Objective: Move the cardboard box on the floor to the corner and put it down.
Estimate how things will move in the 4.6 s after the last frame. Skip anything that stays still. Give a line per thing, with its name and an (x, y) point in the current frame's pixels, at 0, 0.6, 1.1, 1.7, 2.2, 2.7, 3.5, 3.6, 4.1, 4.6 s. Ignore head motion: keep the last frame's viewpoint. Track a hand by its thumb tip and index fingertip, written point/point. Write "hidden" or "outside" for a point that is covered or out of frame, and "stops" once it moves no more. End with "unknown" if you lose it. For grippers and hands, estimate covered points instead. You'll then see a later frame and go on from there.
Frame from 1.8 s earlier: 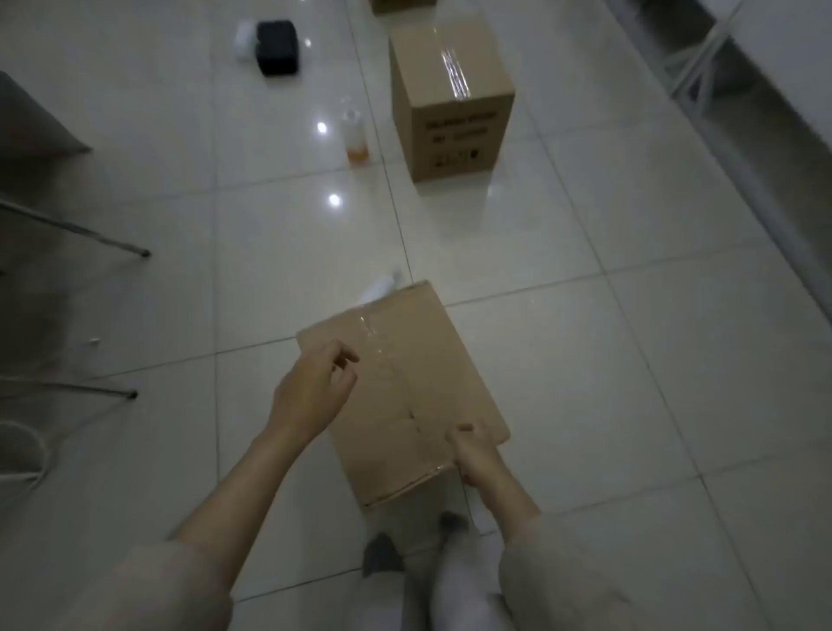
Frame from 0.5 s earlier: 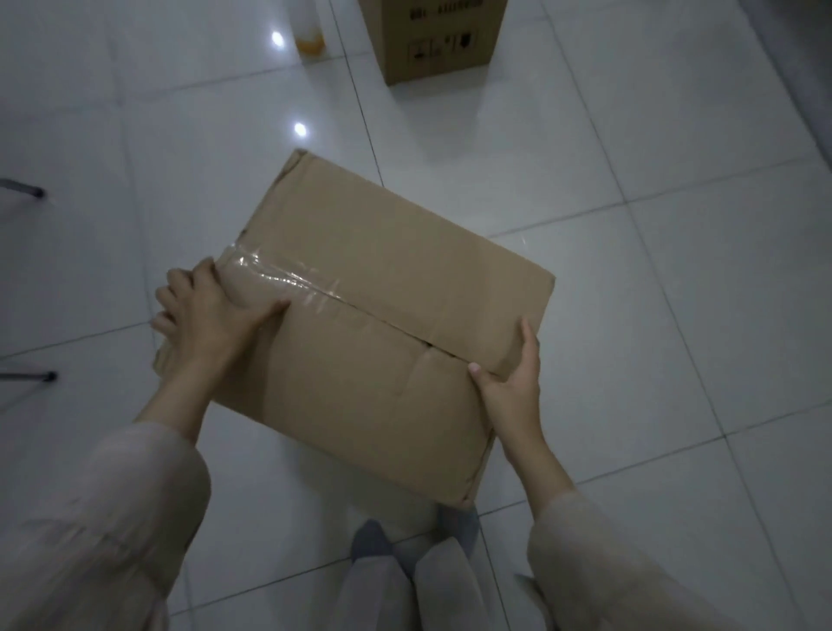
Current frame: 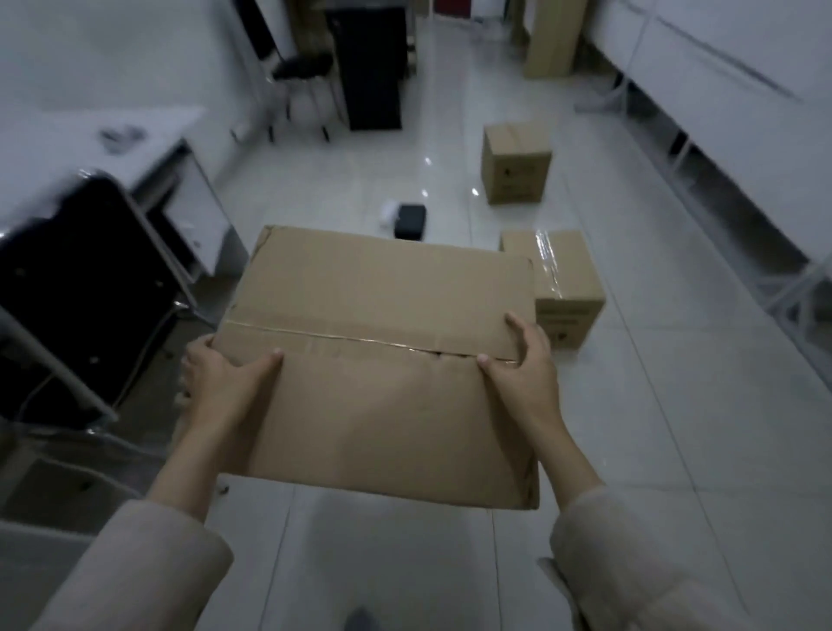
large plain cardboard box: (377, 362) (173, 45) (237, 20) (264, 9) outside (202, 9) (179, 139) (183, 156) (190, 186) (175, 137)
left hand: (280, 345)/(211, 332) (54, 43)/outside (161, 15)/(129, 29) (206, 5)/(189, 19) outside/(181, 12) (171, 26)/(158, 41) (169, 160)/(161, 168) (175, 176)/(167, 185) (182, 203)/(179, 211) (152, 136)/(148, 139)
right hand: (481, 355)/(506, 311) (281, 6)/outside outside outside outside outside (185, 121)/(181, 123) (188, 136)/(184, 139) (192, 166)/(189, 170) (164, 114)/(160, 118)

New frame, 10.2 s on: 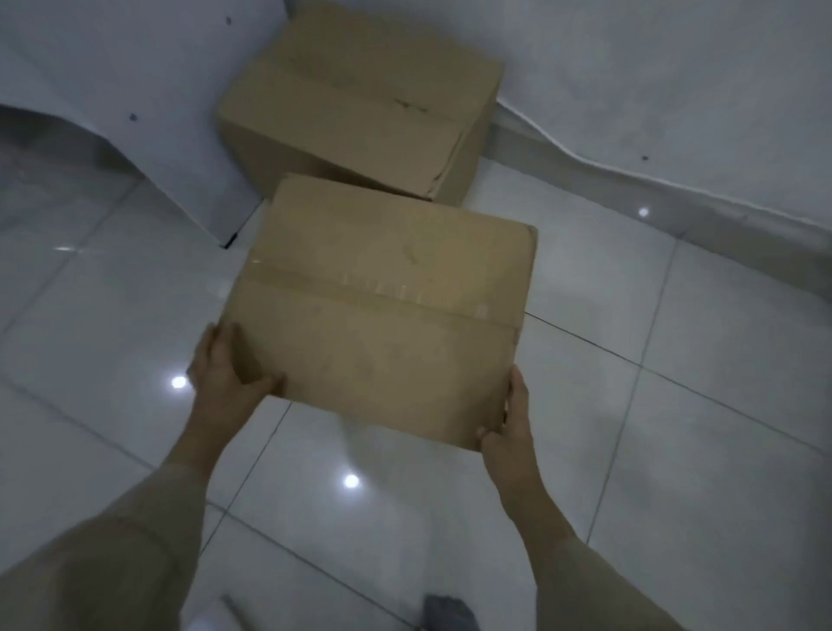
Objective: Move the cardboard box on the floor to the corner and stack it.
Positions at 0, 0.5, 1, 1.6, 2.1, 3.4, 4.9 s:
small cardboard box: (383, 312) (417, 291) stops
tall printed cardboard box: outside outside outside outside outside outside (214, 12)
left hand: (279, 374)/(226, 324) (61, 557)/outside unknown
right hand: (488, 436)/(509, 364) (267, 524)/(274, 437) outside unknown

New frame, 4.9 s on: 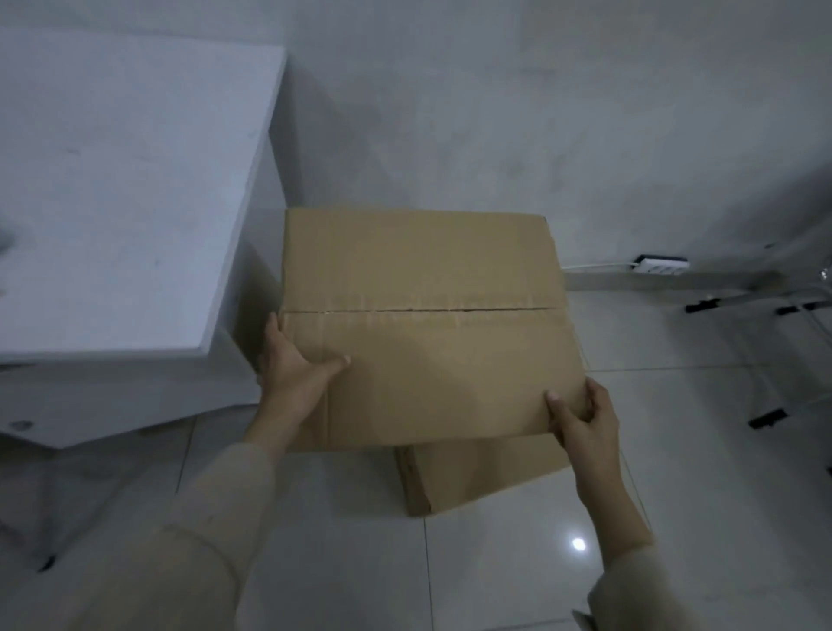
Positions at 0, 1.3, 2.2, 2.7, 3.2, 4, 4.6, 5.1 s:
tall printed cardboard box: (429, 325) (406, 303) stops
pump bottle with amber liquid: outside outside outside outside outside outside (343, 476) (370, 459)
left hand: (347, 349)/(268, 304) (229, 557)/(236, 524) unknown
right hand: (545, 385)/(574, 370) (313, 471)/(316, 462) outside outside outside outside (338, 479)/(342, 474) (374, 460)/(369, 456)

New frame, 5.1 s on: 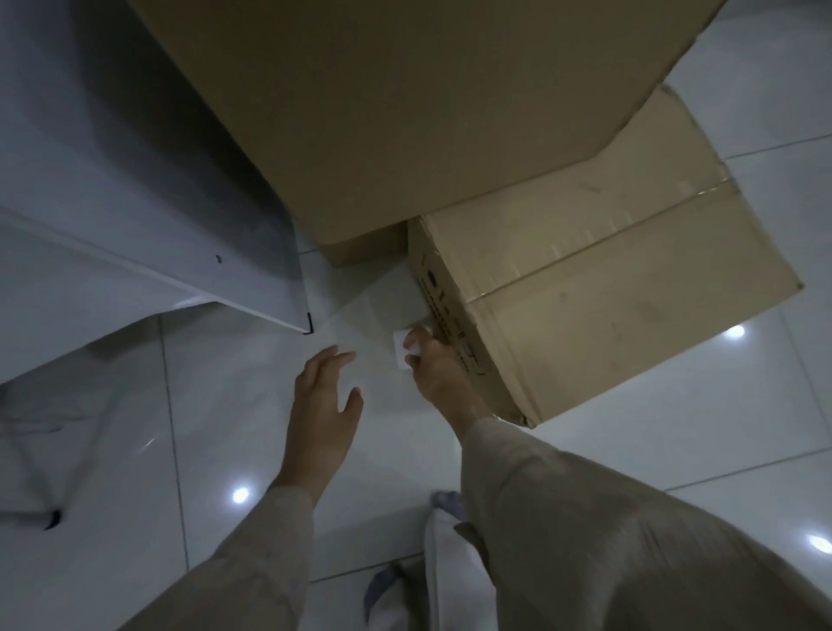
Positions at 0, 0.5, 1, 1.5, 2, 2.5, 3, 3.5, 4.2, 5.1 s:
pump bottle with amber liquid: (408, 347) (423, 336) stops
large white pump bottle: (629, 600) (629, 600) (629, 600) (634, 617) (604, 584) outside hidden hidden outside outside
left hand: (354, 386)/(352, 348) (393, 445)/(401, 406) outside/(601, 612) outside/(648, 603) outside/(601, 590) outside unknown
right hand: (415, 356)/(407, 350) (466, 434)/(451, 418) outside outside (671, 600)/(671, 575) outside unknown

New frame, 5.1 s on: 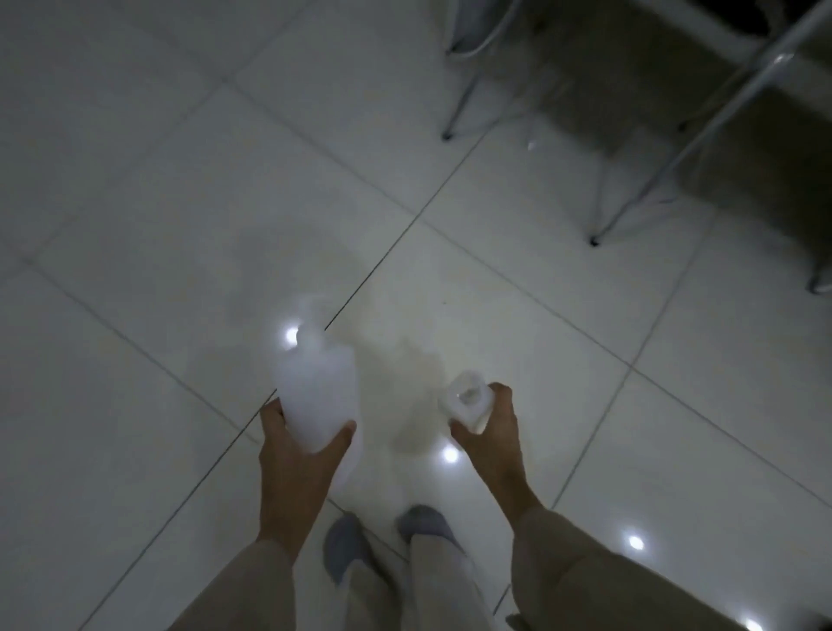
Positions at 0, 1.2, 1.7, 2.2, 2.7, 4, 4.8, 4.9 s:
large white pump bottle: (318, 390) outside outside outside outside stops
small white pump bottle: (467, 401) outside outside outside stops
left hand: (365, 422)/(311, 391) outside outside outside outside outside outside outside
right hand: (462, 426)/(491, 396) outside outside outside outside outside outside outside

